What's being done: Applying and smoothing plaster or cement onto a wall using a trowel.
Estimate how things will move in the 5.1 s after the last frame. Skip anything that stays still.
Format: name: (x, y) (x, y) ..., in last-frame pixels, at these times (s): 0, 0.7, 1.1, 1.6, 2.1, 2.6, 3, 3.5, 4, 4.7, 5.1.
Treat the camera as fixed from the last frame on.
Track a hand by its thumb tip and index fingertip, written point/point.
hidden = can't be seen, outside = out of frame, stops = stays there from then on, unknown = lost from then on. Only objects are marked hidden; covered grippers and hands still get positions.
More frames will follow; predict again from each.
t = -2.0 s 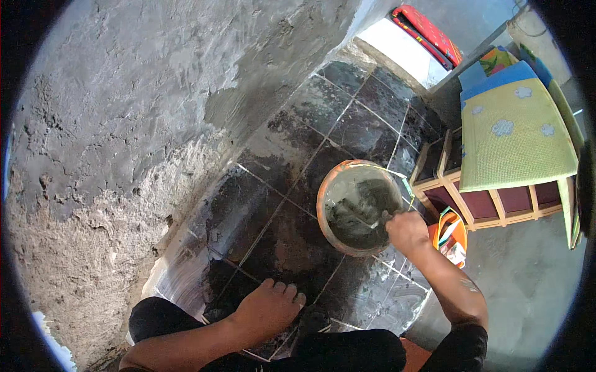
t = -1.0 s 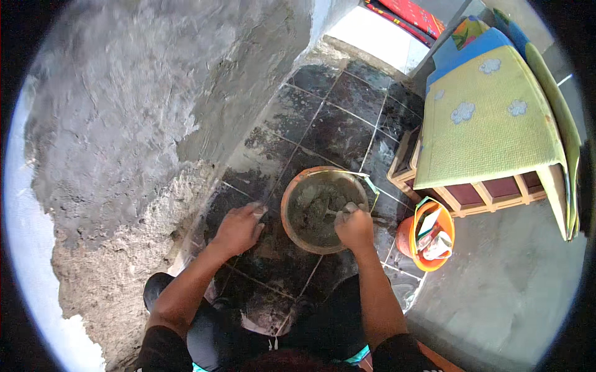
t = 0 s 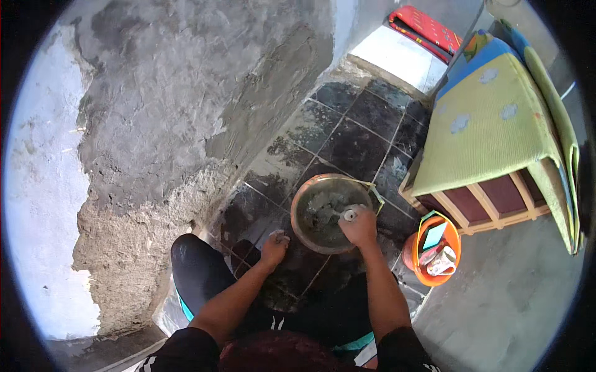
wooden-handled trowel: (341, 213) (349, 221) (359, 213) (352, 228) (352, 251) (346, 220) stops
stained white mug: (441, 261) (441, 261) (441, 261) (441, 261) (441, 261) (441, 261) (439, 260) (434, 265) (441, 261) (425, 257) (428, 268)
left hand: (287, 237)/(282, 233) (303, 230)/(306, 230) (303, 231)/(305, 231) (304, 233)/(307, 234) (303, 234)/(305, 235) (301, 232)/(303, 233) (296, 232)/(297, 229) (293, 232)/(292, 228) stops
right hand: (343, 221)/(345, 212) (350, 217)/(356, 214) (400, 212)/(397, 216) (362, 223)/(362, 221) (367, 248)/(367, 248) (347, 216)/(355, 215) (452, 258)/(457, 257) (444, 266)/(444, 273) (454, 262)/(457, 263) (434, 259)/(436, 259) (438, 266)/(440, 265)

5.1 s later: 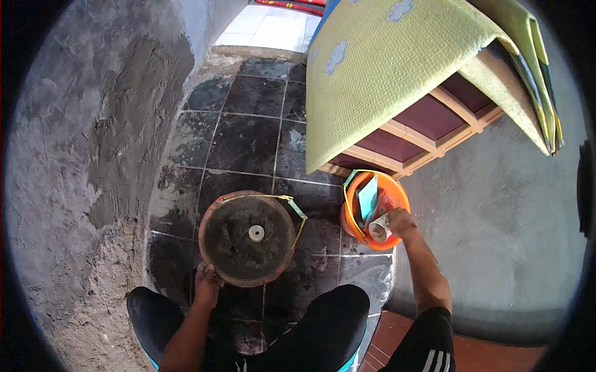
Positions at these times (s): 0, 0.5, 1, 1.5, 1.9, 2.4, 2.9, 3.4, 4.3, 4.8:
wooden-handled trowel: (253, 234) (253, 234) (253, 234) (253, 234) (253, 234) (253, 234) (253, 234) (253, 234) (260, 251) (257, 255)
stained white mug: (380, 228) (377, 225) (394, 218) (318, 228) (361, 217) (389, 204) (347, 212) (390, 207) (368, 222) (368, 222)
left hand: (212, 265)/(211, 260) (212, 263)/(213, 258) (219, 260)/(221, 256) (223, 257)/(224, 255) (222, 257)/(224, 253) (221, 258)/(225, 255) (221, 257)/(225, 255) (222, 256)/(225, 254) (226, 263)/(230, 262) (232, 269)/(235, 267)
right hand: (389, 221)/(392, 219) (385, 219)/(386, 217) (397, 236)/(395, 234) (335, 248)/(340, 240) (379, 231)/(375, 225) (398, 222)/(395, 222) (358, 232)/(356, 233) (394, 207)/(398, 204) (259, 252)/(261, 245) (285, 254)/(281, 254)

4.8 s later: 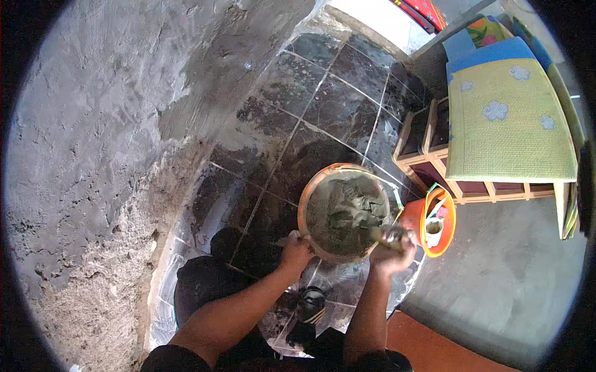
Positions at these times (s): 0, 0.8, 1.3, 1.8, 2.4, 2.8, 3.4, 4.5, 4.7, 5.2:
wooden-handled trowel: (373, 232) (362, 209) (364, 237) (375, 247) (367, 229) (358, 246) (361, 209) (381, 218) (365, 216) (368, 210)
right hand: (410, 240)/(402, 238) (393, 212)/(387, 207) (390, 248)/(377, 241) (411, 257)/(402, 250) (405, 240)/(396, 233) (385, 260)/(371, 255) (396, 213)/(386, 211) (413, 229)/(403, 226) (392, 226)/(386, 224) (392, 224)/(395, 212)

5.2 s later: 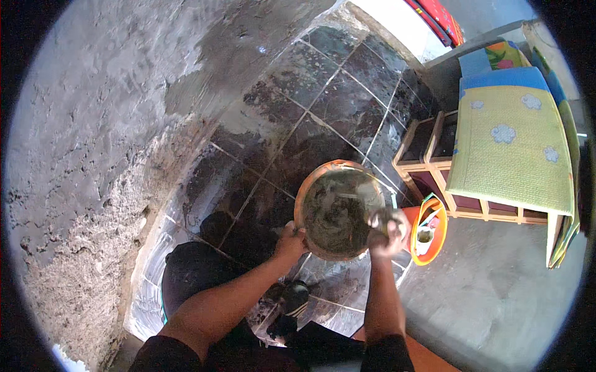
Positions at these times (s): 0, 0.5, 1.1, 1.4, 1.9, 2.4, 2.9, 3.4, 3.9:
cement-stained orange mortar bucket: (340, 210) (345, 209) (347, 213) (349, 214) (346, 213) (349, 215) (350, 214) (353, 226) (353, 232)
wooden-handled trowel: (366, 210) (374, 218) (367, 210) (381, 200) (373, 231) (362, 245) (353, 251) (344, 262) (340, 263)
left hand: (303, 228)/(303, 225) (307, 226)/(305, 225) (306, 223)/(307, 220) (311, 222)/(311, 222) (313, 220)/(312, 222) (313, 219)/(314, 221) (310, 220)/(311, 219) (315, 215)/(310, 215) (316, 214)/(310, 214)
right hand: (388, 227)/(393, 215) (401, 215)/(404, 209) (387, 212)/(392, 210) (399, 211)/(399, 211) (387, 244)/(387, 239) (367, 252)/(368, 256) (362, 254)/(361, 260) (353, 267)/(348, 269) (354, 270)/(348, 267)

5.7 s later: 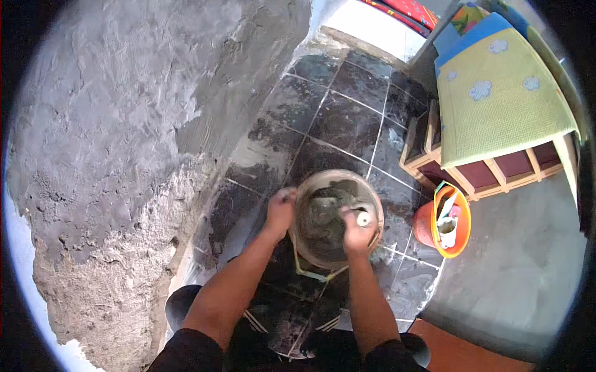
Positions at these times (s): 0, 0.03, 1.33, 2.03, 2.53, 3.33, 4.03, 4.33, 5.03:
wooden-handled trowel: (348, 210) (344, 209) (371, 201) (357, 243) (376, 217) (359, 210) (367, 225) (362, 208) (374, 226)
left hand: (298, 199)/(299, 200) (297, 196)/(297, 196) (295, 214)/(296, 217) stops
right hand: (349, 206)/(355, 205) (347, 203)/(352, 203) (404, 205)/(407, 203) (371, 248)/(370, 247) (396, 221)/(394, 222) (382, 210)/(384, 207) (393, 223)/(392, 222) (382, 204)/(382, 203) (398, 232)/(399, 232)

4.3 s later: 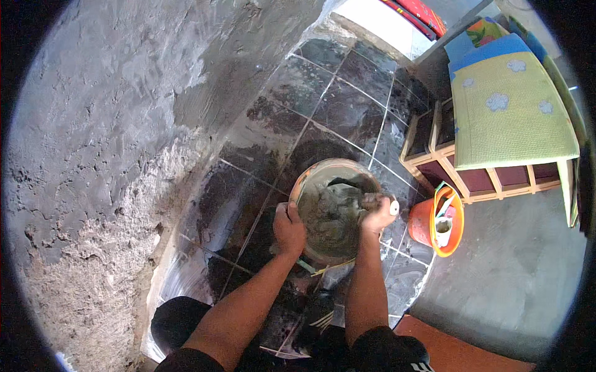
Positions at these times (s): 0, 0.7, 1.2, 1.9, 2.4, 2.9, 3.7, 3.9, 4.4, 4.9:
wooden-handled trowel: (360, 200) (376, 220) (364, 216) (356, 208) (337, 209) (359, 226) (354, 201) (363, 221) (380, 210) (350, 215)
right hand: (382, 197)/(381, 196) (401, 227)/(401, 226) (388, 219)/(385, 217) (375, 209)/(378, 202) (335, 216)/(342, 205) (364, 236)/(368, 224) (362, 203)/(365, 192) (372, 229)/(375, 217) (405, 215)/(403, 216) (369, 213)/(368, 210)

